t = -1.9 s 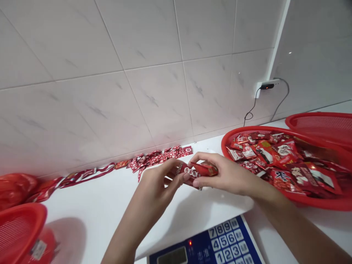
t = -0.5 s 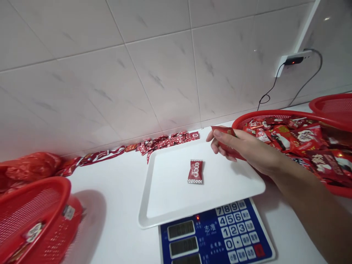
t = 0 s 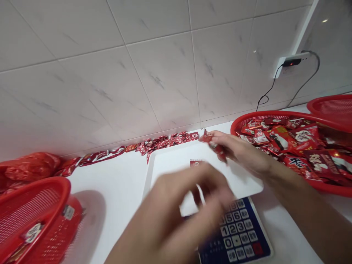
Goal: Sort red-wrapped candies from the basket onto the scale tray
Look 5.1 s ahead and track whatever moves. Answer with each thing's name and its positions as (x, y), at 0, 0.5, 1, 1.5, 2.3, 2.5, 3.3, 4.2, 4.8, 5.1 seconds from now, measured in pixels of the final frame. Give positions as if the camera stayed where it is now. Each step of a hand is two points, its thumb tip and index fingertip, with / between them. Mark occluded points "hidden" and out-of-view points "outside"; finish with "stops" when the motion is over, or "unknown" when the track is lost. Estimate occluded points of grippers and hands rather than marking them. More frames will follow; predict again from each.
red candy with white flowers and gold lettering: (216, 146) (201, 157) (205, 161) (201, 150) (197, 161) (193, 155) (186, 159) hidden hidden hidden
left hand: (208, 176)/(208, 184) (201, 155)/(195, 169) (199, 152)/(189, 166) (186, 147)/(187, 154) (192, 155)/(190, 160) (187, 150)/(184, 156) (182, 163)/(179, 170) (206, 155)/(203, 167) (201, 151)/(195, 166) (203, 150)/(198, 166)
right hand: (206, 136)/(204, 146) (198, 155)/(195, 144) (202, 155)/(200, 147) (205, 133)/(194, 155) (205, 160)/(196, 141) (205, 156)/(198, 141) (258, 146)/(250, 129) (199, 138)/(210, 147) (196, 149)/(205, 160) (199, 143)/(208, 158)

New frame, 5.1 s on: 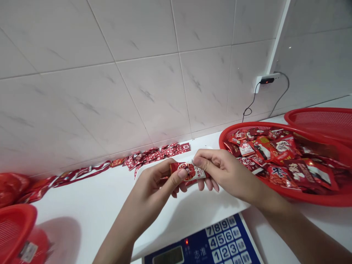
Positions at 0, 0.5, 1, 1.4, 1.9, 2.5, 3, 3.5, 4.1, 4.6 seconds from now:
red and white candy with round portrait: (188, 172) (187, 176) (186, 181) (188, 183) (191, 180) (191, 180) (169, 166) (170, 178) (177, 189) (177, 189)
left hand: (190, 168)/(185, 185) (187, 171)/(180, 190) (183, 165)/(179, 162) (187, 166)/(180, 161) (193, 173)/(185, 187) (194, 172)/(183, 193) (168, 161)/(170, 167) (165, 171)/(169, 177) (171, 175)/(174, 175) (193, 172)/(191, 163)
right hand: (185, 161)/(195, 175) (185, 163)/(192, 185) (182, 213)/(183, 201) (182, 176)/(193, 190) (186, 169)/(203, 185) (187, 167)/(204, 183) (234, 145)/(229, 147) (246, 162)/(244, 159) (252, 145)/(243, 142) (186, 153)/(185, 140)

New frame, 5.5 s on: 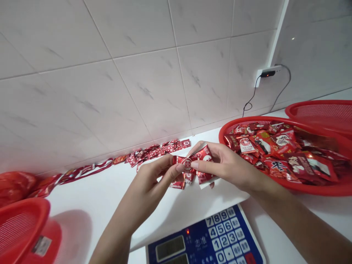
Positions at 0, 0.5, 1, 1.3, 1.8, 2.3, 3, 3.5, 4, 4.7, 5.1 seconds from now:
small dark red candy with round emblem: (184, 165) (181, 160) (189, 164) (186, 164) (178, 156) hidden hidden hidden hidden hidden hidden
red candy with white ends and double-happiness symbol: (205, 165) (201, 157) (209, 169) (208, 168) (205, 160) (193, 174) (188, 169) (187, 161) (187, 170) (177, 164) (184, 179)
left hand: (183, 161)/(176, 180) (181, 157)/(170, 179) (184, 163)/(179, 173) (181, 159)/(174, 175) (174, 155)/(168, 169) (189, 171)/(188, 176) (188, 168)/(174, 175) (172, 161)/(174, 167) (191, 170)/(184, 175) (173, 161)/(169, 167) (162, 160)/(164, 158)
right hand: (185, 167)/(187, 160) (186, 168)/(184, 150) (187, 165)/(195, 170) (185, 175)/(192, 170) (190, 159)/(190, 156) (192, 182)/(180, 165) (188, 170)/(195, 174) (186, 167)/(187, 151) (181, 166)/(190, 161) (239, 142)/(235, 138) (237, 152)/(230, 136)

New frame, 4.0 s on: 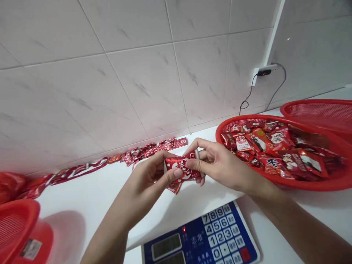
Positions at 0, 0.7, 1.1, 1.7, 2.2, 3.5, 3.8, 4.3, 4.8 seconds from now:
red candy with white ends and double-happiness symbol: (183, 168) (173, 163) (181, 178) stops
dark red candy with gold markings: hidden hidden hidden (238, 114) (173, 154) (176, 155) (177, 152) (176, 159) (165, 158)
dark red candy packet with gold lettering: hidden hidden hidden (243, 110) (191, 148) (200, 145) (200, 144) (199, 147) (198, 141)
red and white candy with dark red crimped ends: hidden hidden hidden hidden hidden (200, 170) (202, 168) (199, 172) (200, 161)
left hand: (188, 168)/(181, 173) (169, 159)/(165, 166) (158, 159)/(161, 156) (156, 155)/(159, 155) (175, 161)/(165, 161) (167, 158)/(173, 152) (167, 159)/(175, 157) (172, 160)/(171, 172) (165, 159)/(162, 165)
right hand: (177, 164)/(186, 159) (235, 140)/(231, 136) (234, 150)/(227, 134) (231, 115)/(232, 112) (169, 158)/(178, 154) (181, 160)/(192, 163) (182, 151)/(194, 163) (178, 162)/(191, 162) (187, 143)/(195, 156)

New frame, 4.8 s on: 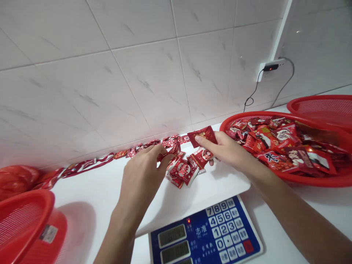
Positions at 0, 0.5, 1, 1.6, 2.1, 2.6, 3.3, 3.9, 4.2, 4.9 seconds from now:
dark red candy with gold markings: (170, 152) (175, 159) stops
dark red candy packet with gold lettering: (202, 136) (204, 134) (203, 135) (184, 154) (191, 153) (186, 156) (169, 148) (187, 159) stops
red and white candy with dark red crimped ends: (204, 155) (206, 154) (206, 155) (203, 180) (206, 167) (206, 162) (207, 143) (206, 145) stops
left hand: (169, 154)/(167, 160) (169, 152)/(170, 155) (171, 152)/(172, 157) (181, 155)/(177, 168) (185, 157)/(182, 142) (181, 155)/(175, 170) (164, 150)/(162, 158) (170, 151)/(169, 154) (171, 152)/(170, 157) (175, 178)/(194, 167)
right hand: (192, 138)/(199, 151) (198, 135)/(207, 152) (196, 136)/(207, 153) (175, 162)/(183, 170) (185, 163)/(187, 157) (182, 162)/(189, 163) (200, 141)/(194, 134) (200, 144)/(193, 137) stops

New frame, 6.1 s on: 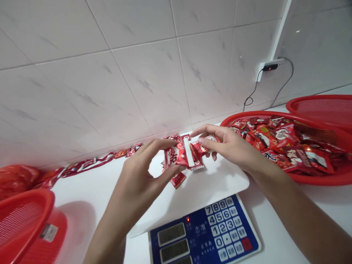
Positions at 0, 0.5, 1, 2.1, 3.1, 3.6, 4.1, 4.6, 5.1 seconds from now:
red candy with white flowers and gold lettering: hidden hidden hidden hidden (174, 154) (174, 154) (174, 154) (168, 159) (155, 149)
red candy with white ends and double-happiness symbol: (178, 154) (164, 149) (166, 150) (171, 152) (181, 166) stops
dark red candy packet with gold lettering: (186, 158) (186, 158) (183, 162) (184, 163) (220, 122) (212, 130) (205, 137) (198, 140) (183, 158)
red and white candy with dark red crimped ends: (205, 147) (218, 176) (201, 186) (195, 180) (242, 138) (238, 150) (232, 155) (220, 157) (210, 174)
left hand: (181, 160)/(180, 146) (171, 153)/(162, 153) (172, 153)/(163, 153) (175, 153)/(169, 154) (165, 147)/(167, 151) (169, 150)/(170, 153) (164, 166)/(179, 155) (166, 162)/(173, 156) (153, 151)/(157, 150)
right hand: (196, 140)/(189, 138) (197, 172)/(193, 167) (182, 168)/(184, 169) (184, 163)/(184, 168) (229, 110)/(230, 117) (221, 120)/(217, 125) (210, 128)/(209, 131) (204, 134)/(201, 136) (188, 156)/(185, 159)

